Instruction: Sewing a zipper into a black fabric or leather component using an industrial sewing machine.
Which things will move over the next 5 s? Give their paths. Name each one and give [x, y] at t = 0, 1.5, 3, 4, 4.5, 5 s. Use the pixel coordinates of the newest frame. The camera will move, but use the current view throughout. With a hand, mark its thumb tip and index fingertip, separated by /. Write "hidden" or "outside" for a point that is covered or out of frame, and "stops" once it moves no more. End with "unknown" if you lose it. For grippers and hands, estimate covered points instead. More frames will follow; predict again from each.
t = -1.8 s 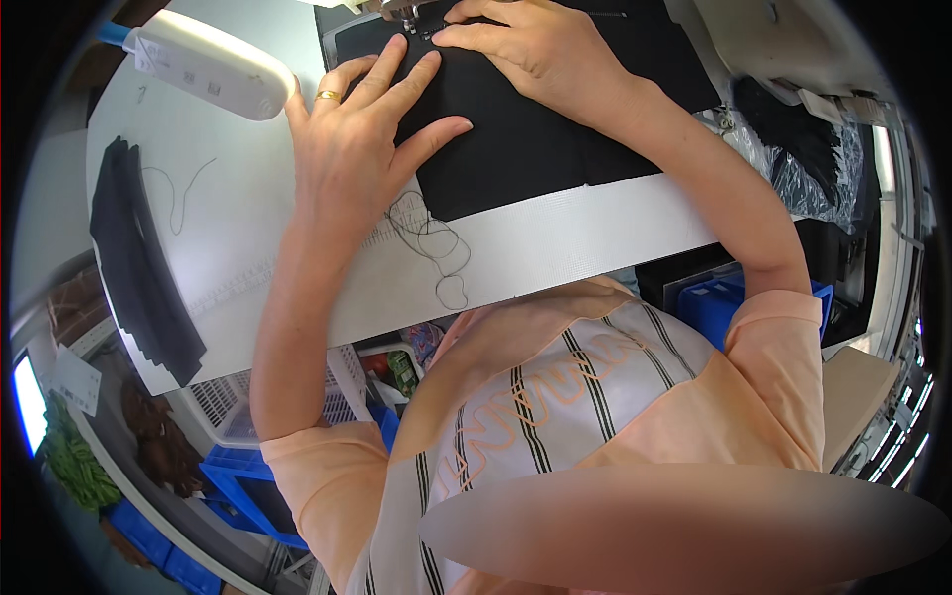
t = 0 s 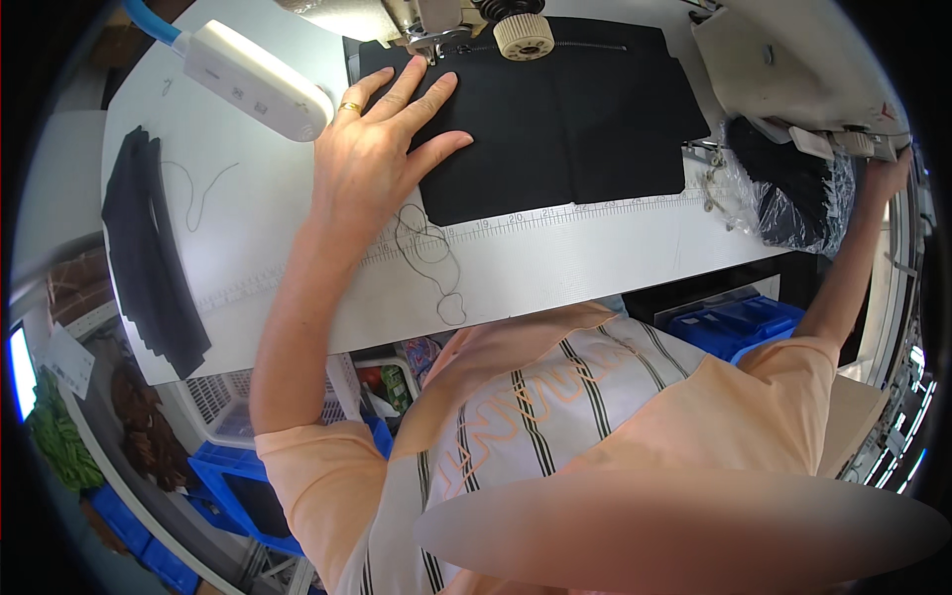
black fabric panel with sewn zipper: hidden [523, 267] [473, 243] [462, 169] [462, 174] [464, 180]
metal thread snips: [699, 144] [699, 144] [653, 85] [675, 139] stops

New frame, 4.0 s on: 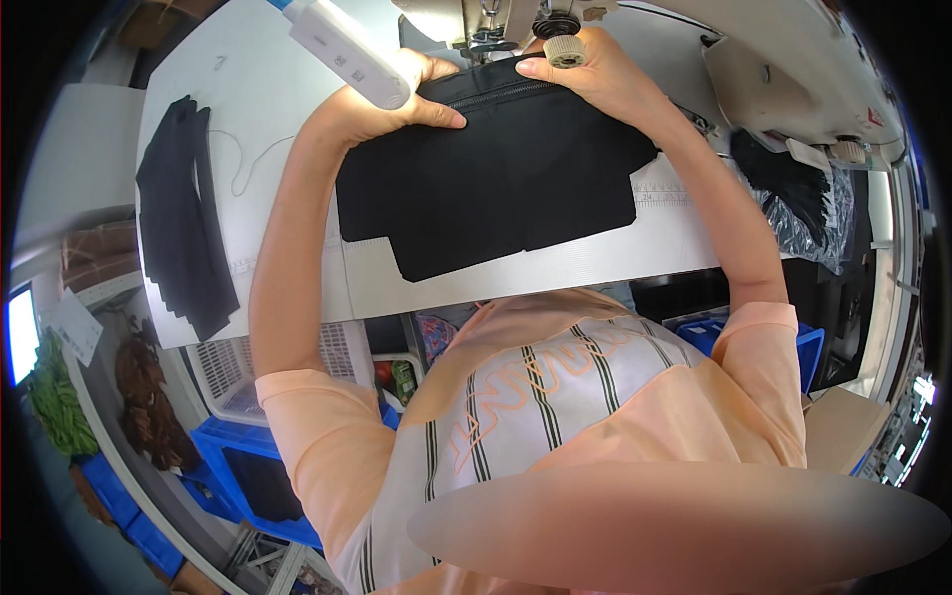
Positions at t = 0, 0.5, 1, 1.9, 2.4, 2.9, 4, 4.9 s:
black fabric panel with sewn zipper: [494, 167] [494, 171] [497, 175] [486, 171] [482, 175] [461, 172] [451, 168] [420, 196]
left hand: [461, 130]/[460, 94] [472, 128]/[475, 99] [473, 131]/[481, 103] [440, 97]/[442, 65] [413, 97]/[406, 78] [448, 151]/[426, 108] [473, 184]/[466, 141] [417, 174]/[425, 158]
right hand: [515, 67]/[524, 72] [531, 62]/[549, 65] [509, 116]/[515, 107] [534, 99]/[542, 96] [532, 103]/[540, 108] [520, 130]/[523, 137] [479, 100]/[461, 86] [466, 242]/[438, 192]

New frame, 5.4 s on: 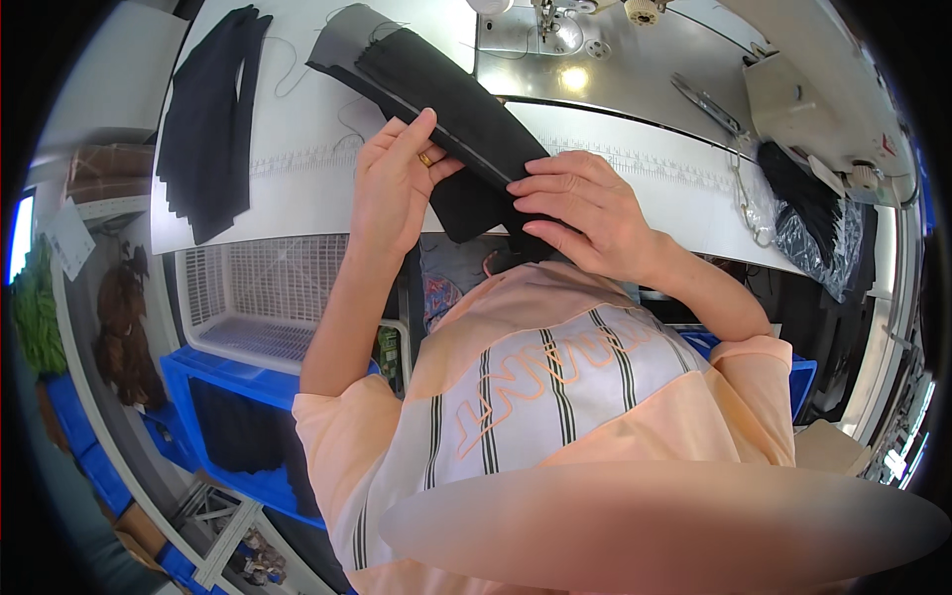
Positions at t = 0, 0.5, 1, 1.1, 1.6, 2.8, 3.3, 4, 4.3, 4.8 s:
black fabric panel with sewn zipper: [454, 134] [525, 174] [593, 227] [586, 218] [597, 225] [619, 86] [380, 371] [227, 483] [227, 483] hidden
black fabric panel with slot: [211, 125] [211, 125] [211, 125] [211, 125] [211, 125] [211, 125] [211, 125] [211, 125] [205, 118] [133, 178]
left hand: [423, 113]/[440, 120] [426, 153]/[440, 124] [420, 153]/[396, 108] [425, 155]/[399, 99] [494, 148]/[490, 116] [450, 29]/[448, 32] [437, 168]/[424, 136] [261, 419]/[246, 417] [256, 130]/[245, 132] [91, 168]/[95, 156]
right hand: [529, 232]/[523, 207] [602, 127]/[584, 129] [637, 138]/[639, 149] [635, 133]/[643, 148] [632, 121]/[642, 142] [673, 32]/[655, 44] [658, 82]/[632, 69] [706, 122]/[698, 95] [720, 79]/[708, 55] [549, 160]/[530, 106]

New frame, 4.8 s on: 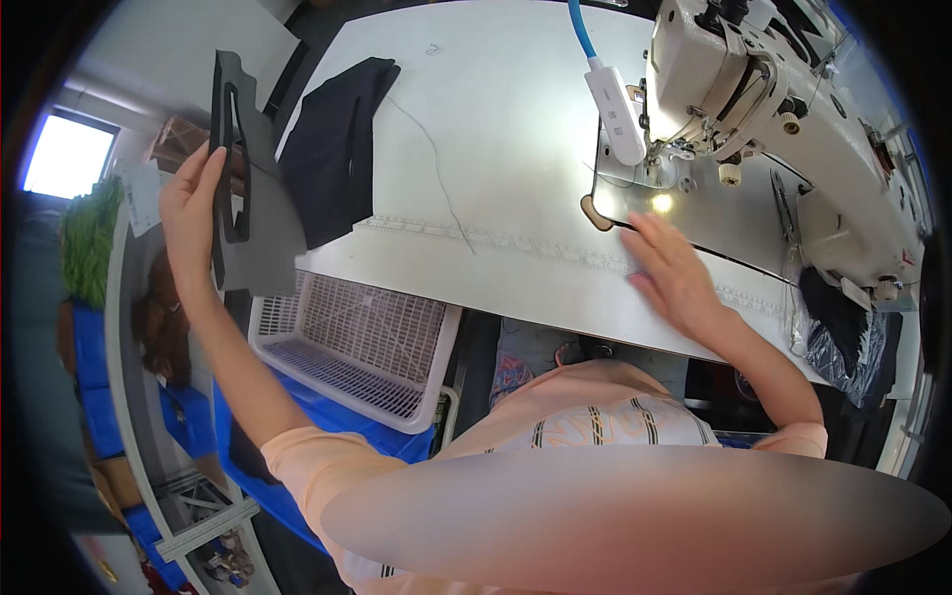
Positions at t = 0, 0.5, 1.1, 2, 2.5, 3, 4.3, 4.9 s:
black fabric panel with slot: [253, 181] [308, 206] [492, 223] [553, 198] [503, 179] [440, 176] stops
black folded lining piece: hidden hidden hidden hidden hidden [895, 363] [643, 293] [644, 310]
loose black thread strand: [439, 167] [496, 194] [681, 323] hidden hidden hidden hidden hidden
left hand: [222, 154]/[225, 143] [242, 163]/[241, 146] [535, 188]/[531, 159] [587, 223]/[599, 195] [552, 229]/[551, 187] [513, 225]/[516, 189] [580, 317]/[594, 308] [596, 296]/[593, 256]
right hand: [634, 274]/[628, 227] [599, 348]/[581, 287] [766, 430]/[768, 430] [877, 339]/[878, 336] [887, 348]/[894, 344] [894, 346]/[902, 335] [684, 313]/[696, 288] [691, 392]/[694, 383]

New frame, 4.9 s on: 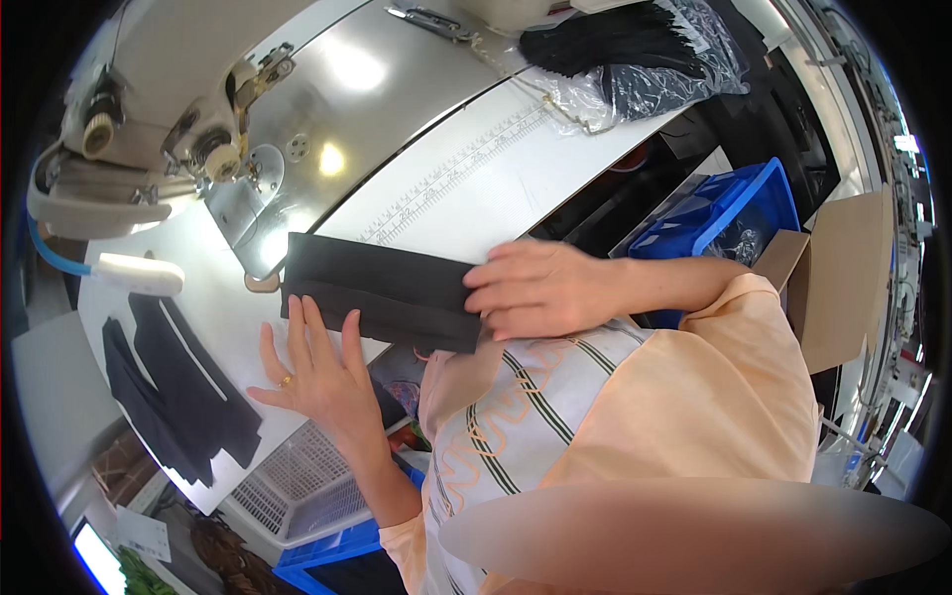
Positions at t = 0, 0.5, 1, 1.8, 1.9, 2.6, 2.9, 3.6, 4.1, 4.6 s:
black folded lining piece: [384, 292] [375, 281] [367, 272] [390, 256] [390, 256] [378, 254] [380, 253] [381, 255] [356, 246] [368, 241]
black zipper: hidden [603, 69] [607, 68] [332, 280] [340, 273] [347, 271] [350, 267] [350, 276] [338, 274] [352, 269]
right hand: [514, 298]/[502, 295] [649, 46]/[631, 25] [638, 45]/[634, 34] [334, 248]/[321, 244] [338, 243]/[324, 241] [337, 233]/[307, 212] [338, 234]/[308, 214] [336, 231]/[304, 217] [420, 357]/[392, 349] [436, 342]/[416, 334]

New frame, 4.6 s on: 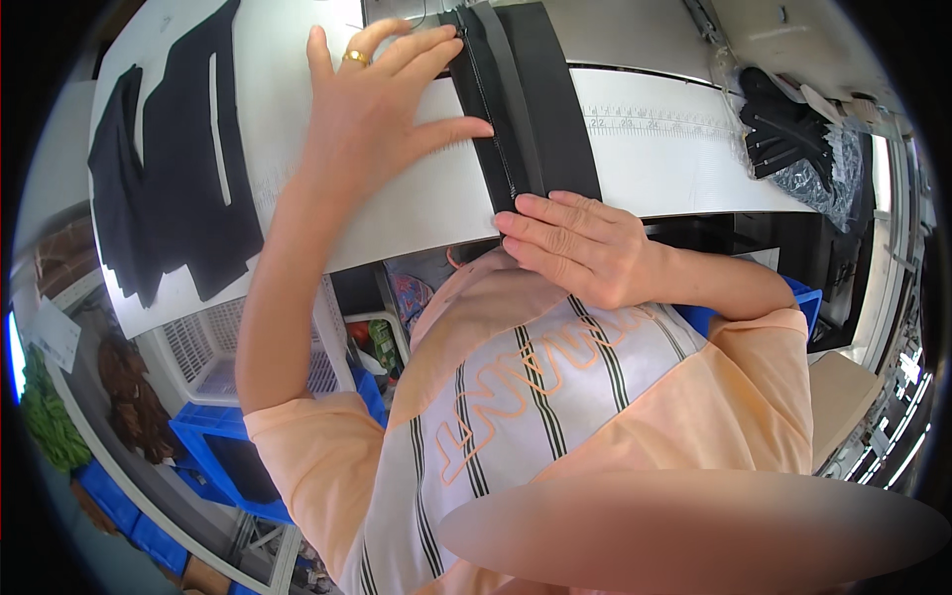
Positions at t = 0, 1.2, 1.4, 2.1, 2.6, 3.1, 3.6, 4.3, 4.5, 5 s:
black fabric panel with slot: [199, 156] [199, 156] [199, 156] [199, 156] [190, 168] [302, 170] [423, 139] [430, 133] [424, 132] [423, 143]
black folded lining piece: [535, 119] [547, 129] [546, 126] [547, 129] [559, 122] [632, 139] [634, 148] [566, 152] stops
black zipper: [495, 134] [497, 133] [497, 132] [506, 136] [521, 123] [598, 137] [595, 140] [485, 116] [489, 118] [496, 125]
left hand: [469, 112]/[452, 46] [462, 80]/[441, 29] outside outside [234, 256]/[222, 214] [352, 286]/[358, 239] [463, 249]/[472, 218] [454, 285]/[477, 218] [454, 283]/[491, 227] [459, 279]/[496, 226]
right hand: [532, 260]/[523, 240] [502, 112]/[497, 58] [506, 113]/[499, 59] [515, 113]/[511, 63] [535, 100]/[523, 53] [612, 113]/[612, 70] [610, 111]/[615, 72] [524, 112]/[520, 66] [521, 110]/[511, 67] [527, 103]/[519, 67]

